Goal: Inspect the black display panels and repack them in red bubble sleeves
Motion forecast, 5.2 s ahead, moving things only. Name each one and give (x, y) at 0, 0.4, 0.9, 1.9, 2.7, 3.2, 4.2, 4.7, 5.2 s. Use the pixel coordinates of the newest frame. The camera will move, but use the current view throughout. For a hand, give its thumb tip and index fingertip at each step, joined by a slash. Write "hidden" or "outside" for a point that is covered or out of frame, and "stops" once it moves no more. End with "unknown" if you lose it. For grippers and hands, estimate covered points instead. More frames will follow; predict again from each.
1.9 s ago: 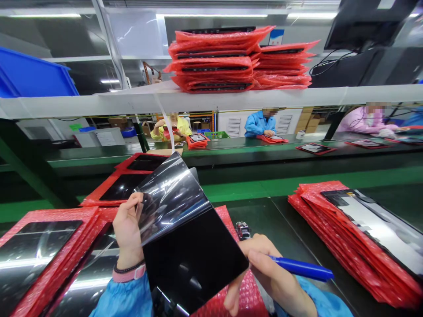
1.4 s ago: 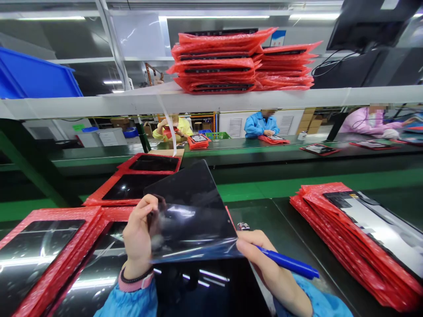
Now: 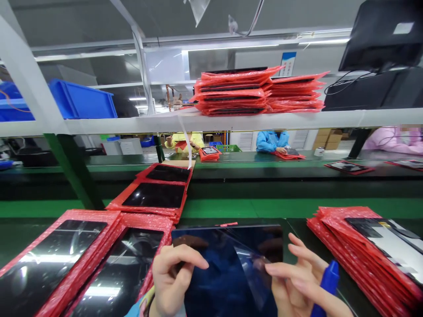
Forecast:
black display panel with protective film: (228, 273) (238, 270) (244, 267) (242, 279) (238, 278) (240, 291) (225, 303) (148, 292) hidden
blue pen: (326, 287) (312, 261) (299, 251) (294, 236) (289, 233) (272, 238) (252, 261) (258, 272) (229, 278)
red bubble sleeve: (227, 225) (227, 225) (227, 225) (227, 225) (227, 225) (227, 225) (213, 308) (147, 304) hidden
left hand: (194, 256)/(205, 268) (207, 270)/(172, 234) (220, 283)/(210, 242) (204, 222)/(201, 204) (195, 221)/(201, 205) (192, 226)/(190, 211) (205, 275)/(194, 278) (141, 270)/(145, 253) unknown
right hand: (269, 268)/(275, 284) (279, 243)/(295, 248) (271, 232)/(284, 226) (272, 223)/(281, 217) (262, 220)/(270, 212) (248, 227)/(253, 220) (239, 249)/(242, 240) (241, 256)/(243, 245) (232, 272)/(214, 259)

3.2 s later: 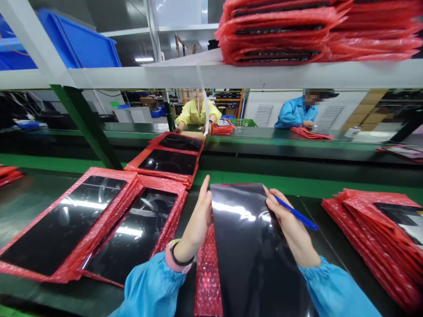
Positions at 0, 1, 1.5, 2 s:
black display panel with protective film: (252, 251) (234, 256) (167, 238) hidden
blue pen: (292, 211) (262, 228) (269, 238) (237, 238)
red bubble sleeve: (208, 277) (228, 259) (169, 244) hidden
left hand: (209, 192)/(205, 178) (218, 233)/(207, 234) (160, 221)/(163, 209) unknown
right hand: (266, 198)/(271, 193) (250, 217)/(255, 210) (254, 222)/(255, 214) (241, 233)/(224, 221)

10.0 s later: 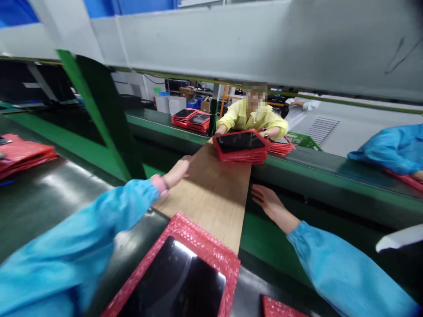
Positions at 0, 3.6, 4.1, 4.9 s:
black display panel with protective film: (173, 286) (250, 167) (254, 157) hidden
red bubble sleeve: (185, 269) (244, 167) (252, 159) hidden
stack of panels in red bubble sleeves: (182, 277) (245, 173) (252, 164) (268, 156)
right hand: (253, 180)/(251, 180) (269, 172)/(264, 171) (270, 163)/(267, 163) outside

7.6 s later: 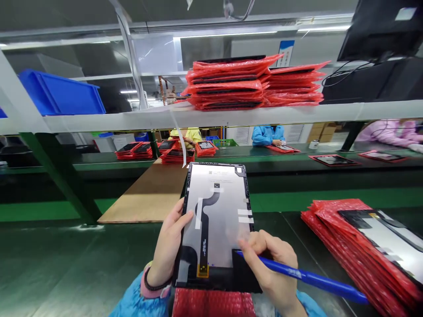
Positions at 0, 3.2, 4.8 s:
black display panel with silver back and ribbon cable: (215, 225) (219, 218) (198, 225)
blue pen: (304, 276) (290, 244) (264, 281)
left hand: (195, 207)/(195, 195) (172, 202)/(174, 203) (145, 205)/(145, 210)
right hand: (239, 238)/(257, 265) (258, 214)/(241, 200) (222, 259)/(222, 239)

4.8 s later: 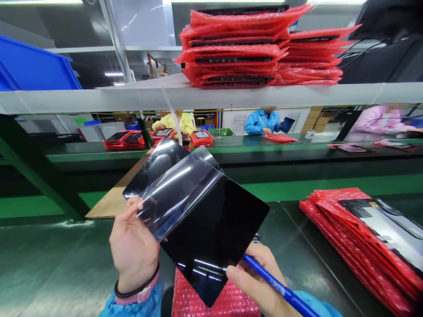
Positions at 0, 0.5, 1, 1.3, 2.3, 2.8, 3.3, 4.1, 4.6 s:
black display panel with silver back and ribbon cable: (197, 220) (186, 227) (199, 238) (200, 239) (227, 247) (237, 242) (241, 242) (237, 250) (236, 255)
blue pen: (278, 286) (289, 282) (299, 277) (276, 278) (316, 264) (299, 234) (296, 231) (302, 227) (301, 225)
left hand: (135, 204)/(134, 210) (134, 200)/(136, 209) (141, 209)/(161, 207) (146, 217)/(164, 213) (193, 237)/(195, 234) (211, 264)/(168, 226) unknown

